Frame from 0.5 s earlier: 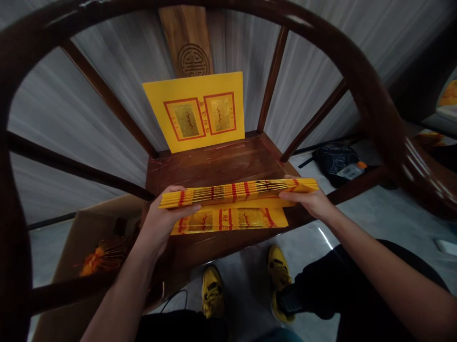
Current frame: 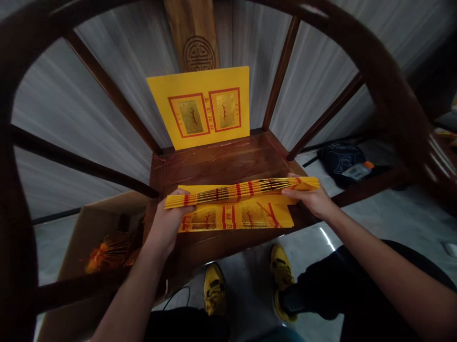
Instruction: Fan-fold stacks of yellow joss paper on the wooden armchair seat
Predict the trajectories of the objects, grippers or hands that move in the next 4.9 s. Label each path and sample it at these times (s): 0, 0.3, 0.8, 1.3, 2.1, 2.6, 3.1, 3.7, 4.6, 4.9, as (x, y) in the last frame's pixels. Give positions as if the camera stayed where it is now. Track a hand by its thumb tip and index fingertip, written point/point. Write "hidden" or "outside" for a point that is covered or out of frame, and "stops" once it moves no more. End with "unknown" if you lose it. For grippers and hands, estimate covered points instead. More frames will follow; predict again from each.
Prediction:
yellow joss paper stack with red and gold print: (241, 191) (241, 190) (241, 188) (241, 190) (242, 185) (235, 190) (236, 193) (239, 194) (219, 188) (226, 206)
small white tissue wad: hidden hidden hidden hidden hidden hidden (263, 177) (264, 181) (325, 159) (288, 184)
left hand: (198, 206)/(191, 201) (196, 202)/(190, 200) (177, 198)/(170, 165) (243, 196)/(238, 172) (217, 192)/(213, 187) (225, 197)/(223, 192) (226, 195)/(226, 198) (238, 198)/(237, 200) (202, 202)/(188, 212) (205, 205)/(213, 209)

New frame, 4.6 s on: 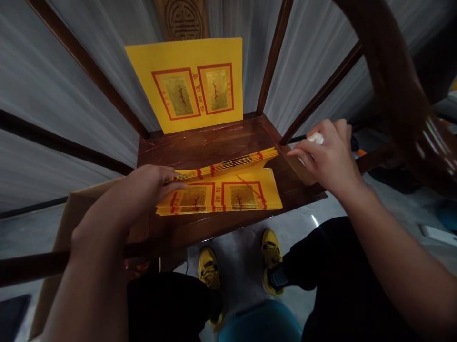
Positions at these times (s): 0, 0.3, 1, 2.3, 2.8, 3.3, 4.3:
yellow joss paper stack with red and gold print: (207, 171) (213, 187) (219, 174) (237, 128) (230, 135) (212, 184) (221, 202)
small white tissue wad: (316, 139) (276, 163) (292, 165) (300, 111) (291, 132) (261, 187) hidden
left hand: (190, 185)/(175, 195) (193, 187)/(202, 191) (171, 183)/(199, 172) (235, 169)/(244, 170) unknown
right hand: (291, 151)/(294, 152) (246, 193)/(246, 150) (277, 170)/(270, 169) (273, 117)/(276, 121) (269, 138)/(272, 143) (260, 190)/(251, 189) (254, 196)/(257, 196)

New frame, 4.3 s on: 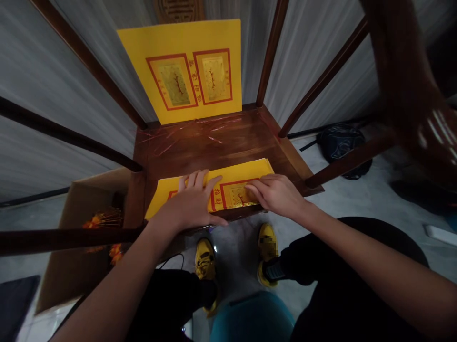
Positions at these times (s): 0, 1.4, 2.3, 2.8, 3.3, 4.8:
yellow joss paper stack with red and gold print: (214, 193) (217, 175) (192, 174) (229, 156) (224, 157) (169, 223)
left hand: (226, 220)/(220, 178) (170, 189)/(160, 191) (251, 170)/(255, 158) (187, 165)/(173, 160) (168, 143)/(162, 156) (141, 115)/(131, 144)
right hand: (246, 188)/(251, 189) (266, 172)/(274, 166) (246, 173)/(260, 167) (272, 160)/(287, 157) (264, 159)/(280, 157) unknown

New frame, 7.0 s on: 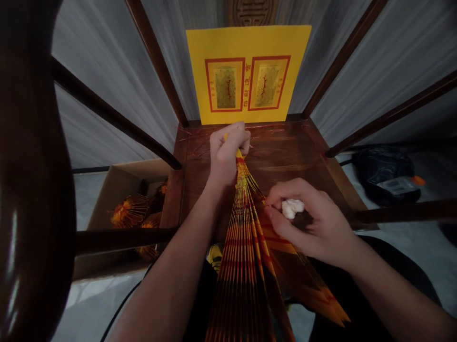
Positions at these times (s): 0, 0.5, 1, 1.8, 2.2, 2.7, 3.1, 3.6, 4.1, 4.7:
yellow joss paper stack with red and gold print: (246, 242) (251, 240) (251, 237) (250, 233) (264, 237) (259, 239) (249, 239) (262, 240) (254, 240) (253, 241)
small white tissue wad: (292, 208) (286, 209) (285, 213) (292, 211) (287, 207) (285, 210) stops
left hand: (253, 128)/(232, 151) (254, 117)/(232, 152) (252, 122)/(232, 151) (251, 121)/(230, 151) (250, 129)/(233, 152) stops
right hand: (268, 215)/(264, 209) (260, 224)/(258, 213) (269, 217)/(263, 219) (268, 210)/(256, 204) (261, 213)/(259, 207) (259, 216)/(253, 209) (260, 214)/(254, 211) (262, 214)/(256, 211) (258, 219)/(254, 210) (257, 217)/(252, 209)

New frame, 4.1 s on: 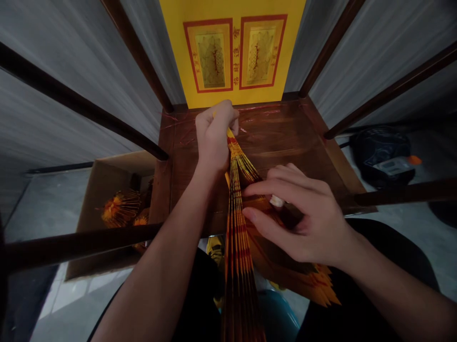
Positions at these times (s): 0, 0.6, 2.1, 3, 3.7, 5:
yellow joss paper stack with red and gold print: (245, 236) (244, 236) (251, 240) (251, 242) (256, 219) (253, 188)
small white tissue wad: (277, 200) (278, 203) (279, 205) (280, 202) (284, 187) hidden
left hand: (239, 104)/(225, 135) (239, 104)/(225, 136) (240, 111)/(228, 136) (240, 107)/(228, 134) (234, 106)/(224, 132) (271, 156)/(264, 146)
right hand: (249, 212)/(244, 201) (248, 209)/(242, 201) (250, 209)/(246, 211) (250, 214)/(254, 211) (246, 210)/(260, 186) (288, 73)/(288, 73)

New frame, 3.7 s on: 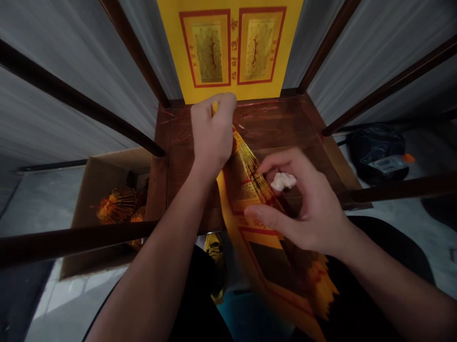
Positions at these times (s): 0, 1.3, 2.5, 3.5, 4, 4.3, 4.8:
yellow joss paper stack with red and gold print: (253, 214) (251, 184) (246, 184) stops
small white tissue wad: (283, 181) hidden hidden (296, 70) hidden hidden hidden
left hand: (232, 99)/(222, 125) (269, 151)/(263, 142) (325, 199)/(311, 186) (324, 202)/(309, 185) (324, 207)/(314, 186) (317, 207)/(323, 186) (304, 203)/(314, 187)
right hand: (244, 204)/(258, 180) (287, 68)/(287, 68) (271, 70)/(277, 72) (281, 66)/(285, 72) outside outside (175, 47)/(162, 51)

